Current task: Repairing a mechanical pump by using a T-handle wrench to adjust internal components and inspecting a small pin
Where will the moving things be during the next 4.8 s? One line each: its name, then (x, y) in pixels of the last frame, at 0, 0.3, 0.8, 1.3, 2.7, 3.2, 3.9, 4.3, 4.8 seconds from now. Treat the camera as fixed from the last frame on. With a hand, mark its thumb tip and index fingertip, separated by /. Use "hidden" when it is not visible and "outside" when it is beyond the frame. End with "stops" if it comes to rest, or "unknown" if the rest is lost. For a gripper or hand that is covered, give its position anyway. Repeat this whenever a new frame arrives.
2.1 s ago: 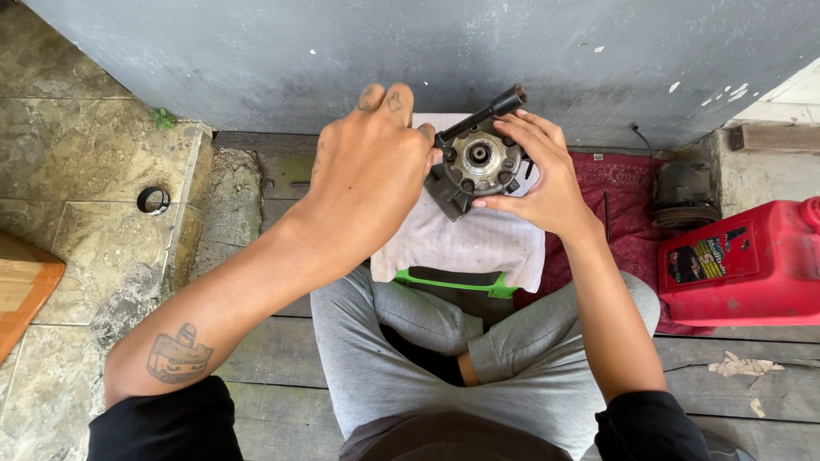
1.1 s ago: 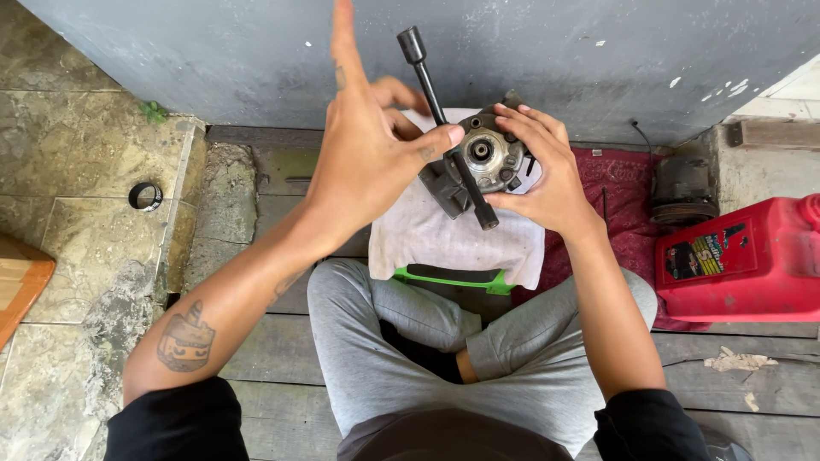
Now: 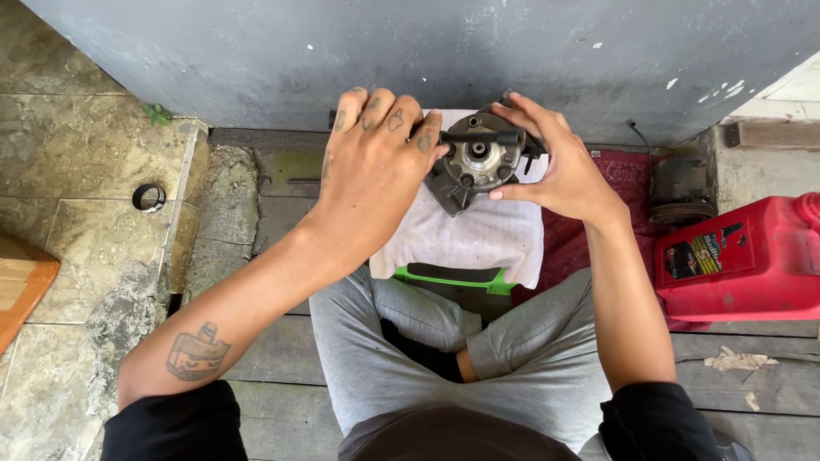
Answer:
black Y-shaped socket wrench: (433, 136) (432, 135) (437, 143) (423, 132) (448, 131) (417, 102) (423, 112) (428, 128) (431, 147)
left hand: (439, 146)/(430, 111) (430, 139)/(426, 95) (409, 152)/(443, 120) (400, 142)/(401, 149) (446, 133)/(440, 117) (407, 118)/(414, 72) (418, 145)/(423, 140) (428, 174)/(425, 161) (411, 149)/(446, 99)

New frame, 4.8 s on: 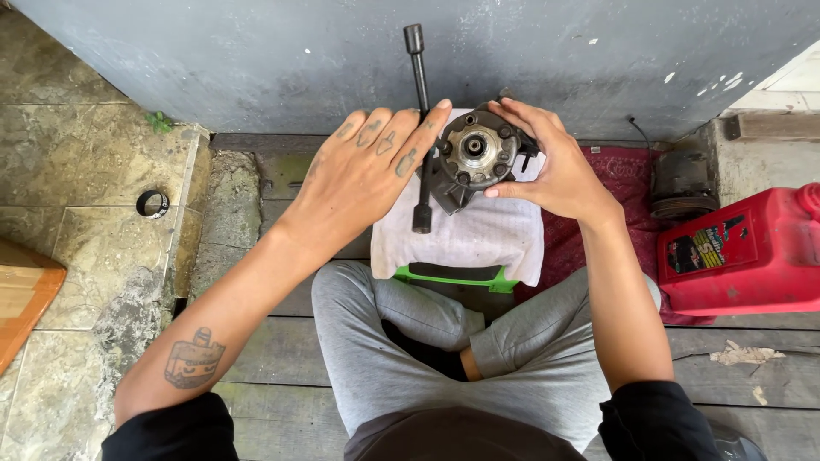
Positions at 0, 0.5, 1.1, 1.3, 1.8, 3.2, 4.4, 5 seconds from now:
black Y-shaped socket wrench: (427, 143) (436, 128) (425, 135) (426, 134) (428, 129) (435, 132) (429, 129) (425, 146)
left hand: (406, 147)/(439, 96) (422, 122)/(443, 83) (401, 139)/(445, 107) (403, 148)/(438, 99) (399, 126)/(399, 126) (427, 146)/(427, 105) (432, 141)/(432, 133) (413, 160)/(407, 149)

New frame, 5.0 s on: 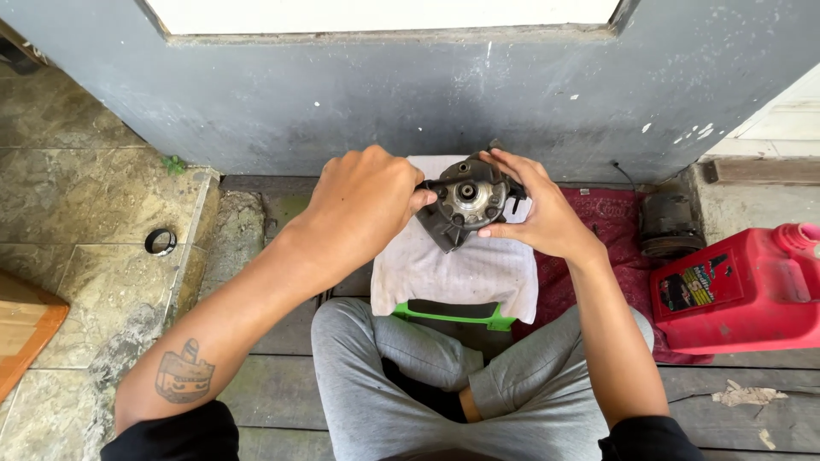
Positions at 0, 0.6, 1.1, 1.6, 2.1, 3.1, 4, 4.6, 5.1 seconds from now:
black Y-shaped socket wrench: (425, 187) (414, 155) (426, 190) (421, 173) (423, 180) (437, 177) (438, 189) stops
left hand: (414, 199)/(409, 189) (424, 180)/(424, 172) (414, 209)/(426, 177) (422, 189)/(414, 127) (423, 168)/(431, 128) (434, 186)/(454, 151) (464, 200)/(445, 179) (468, 199)/(446, 174) (448, 201)/(444, 177)

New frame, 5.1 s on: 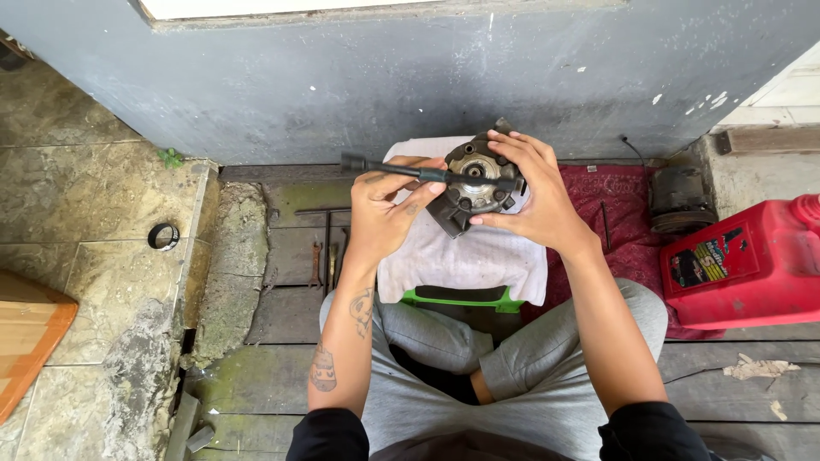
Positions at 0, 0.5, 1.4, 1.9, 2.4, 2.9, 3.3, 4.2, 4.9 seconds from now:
black Y-shaped socket wrench: (430, 174) (428, 174) (426, 177) (431, 170) (419, 178) (427, 173) (391, 154) (370, 183) (375, 185)
grey metal pump: (475, 179) (473, 180) (485, 182) (480, 182) (480, 184) (481, 186) (465, 195) (449, 198) (449, 198)
left hand: (446, 185)/(441, 160) (455, 182)/(441, 158) (463, 176)/(447, 169) (452, 179)/(443, 167) (459, 176)/(440, 171) (447, 177)/(449, 166) (411, 163)/(413, 166) (384, 199)/(385, 212) (389, 200)/(390, 214)
right hand: (467, 222)/(486, 144) (467, 224)/(486, 146) (466, 223)/(484, 147) (467, 223)/(484, 145) (466, 223)/(484, 147) (463, 217)/(474, 146) (441, 191)/(445, 168) (441, 179)/(444, 170) (434, 162)/(433, 151)

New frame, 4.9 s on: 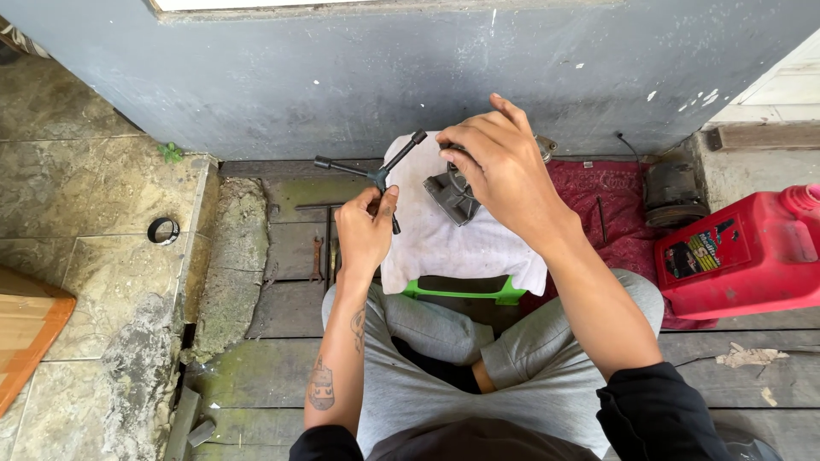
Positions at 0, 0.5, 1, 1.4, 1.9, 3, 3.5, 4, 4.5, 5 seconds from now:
black Y-shaped socket wrench: (379, 177) (379, 178) (388, 170) (327, 196) (334, 201) (327, 198) (341, 183) (412, 177) stops
long thin dark bolt: (451, 152) (454, 143) (531, 129) (542, 137) (544, 147) (538, 153) (532, 158) (527, 162) (528, 163) (535, 158)
left hand: (393, 192)/(393, 207) (392, 193)/(391, 210) (397, 188)/(393, 202) (336, 208)/(331, 216) (346, 214)/(344, 228) (335, 209)/(330, 219) (351, 194)/(346, 204) (414, 196)/(407, 190) (411, 192)/(408, 186) (472, 233)/(437, 146)
right hand: (442, 152)/(441, 141) (444, 131)/(439, 119) (558, 103)/(575, 81) (581, 111)/(599, 95) (576, 119)/(596, 99) (561, 130)/(580, 111) (556, 132)/(575, 112) (552, 138)/(566, 119) (554, 136)/(569, 118) (557, 136)/(573, 116)

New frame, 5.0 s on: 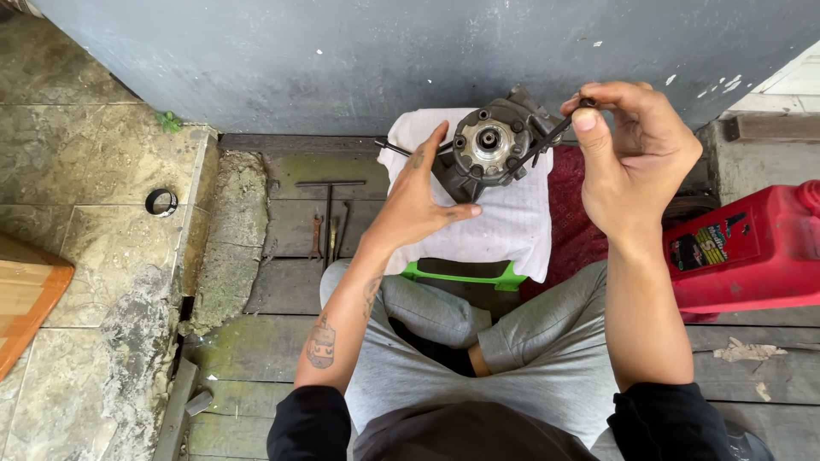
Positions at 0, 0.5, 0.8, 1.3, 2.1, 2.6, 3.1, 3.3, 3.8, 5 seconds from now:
grey metal pump: (491, 145) (496, 143) (498, 143) (514, 144) (547, 120) (532, 95) (528, 112) stops
long thin dark bolt: (548, 137) (551, 141) (552, 142) (573, 132) (615, 141) (621, 139) (623, 140) (613, 140) (578, 163) (531, 173)
left hand: (478, 215)/(445, 123) (497, 192)/(461, 152) (484, 191)/(467, 153) (491, 193)/(467, 129) (542, 162)/(493, 112) (534, 140)/(487, 102) (535, 155)/(486, 122) (542, 157)/(497, 119) (474, 161)/(450, 121) (521, 157)/(516, 138)
right hand: (574, 114)/(591, 93) (576, 118)/(593, 96) (577, 119)/(594, 95) (600, 108)/(622, 87) (652, 114)/(677, 93) (663, 109)/(689, 88) (665, 110)/(690, 89) (654, 110)/(681, 90) (603, 137)/(621, 117) (534, 219)/(546, 203)

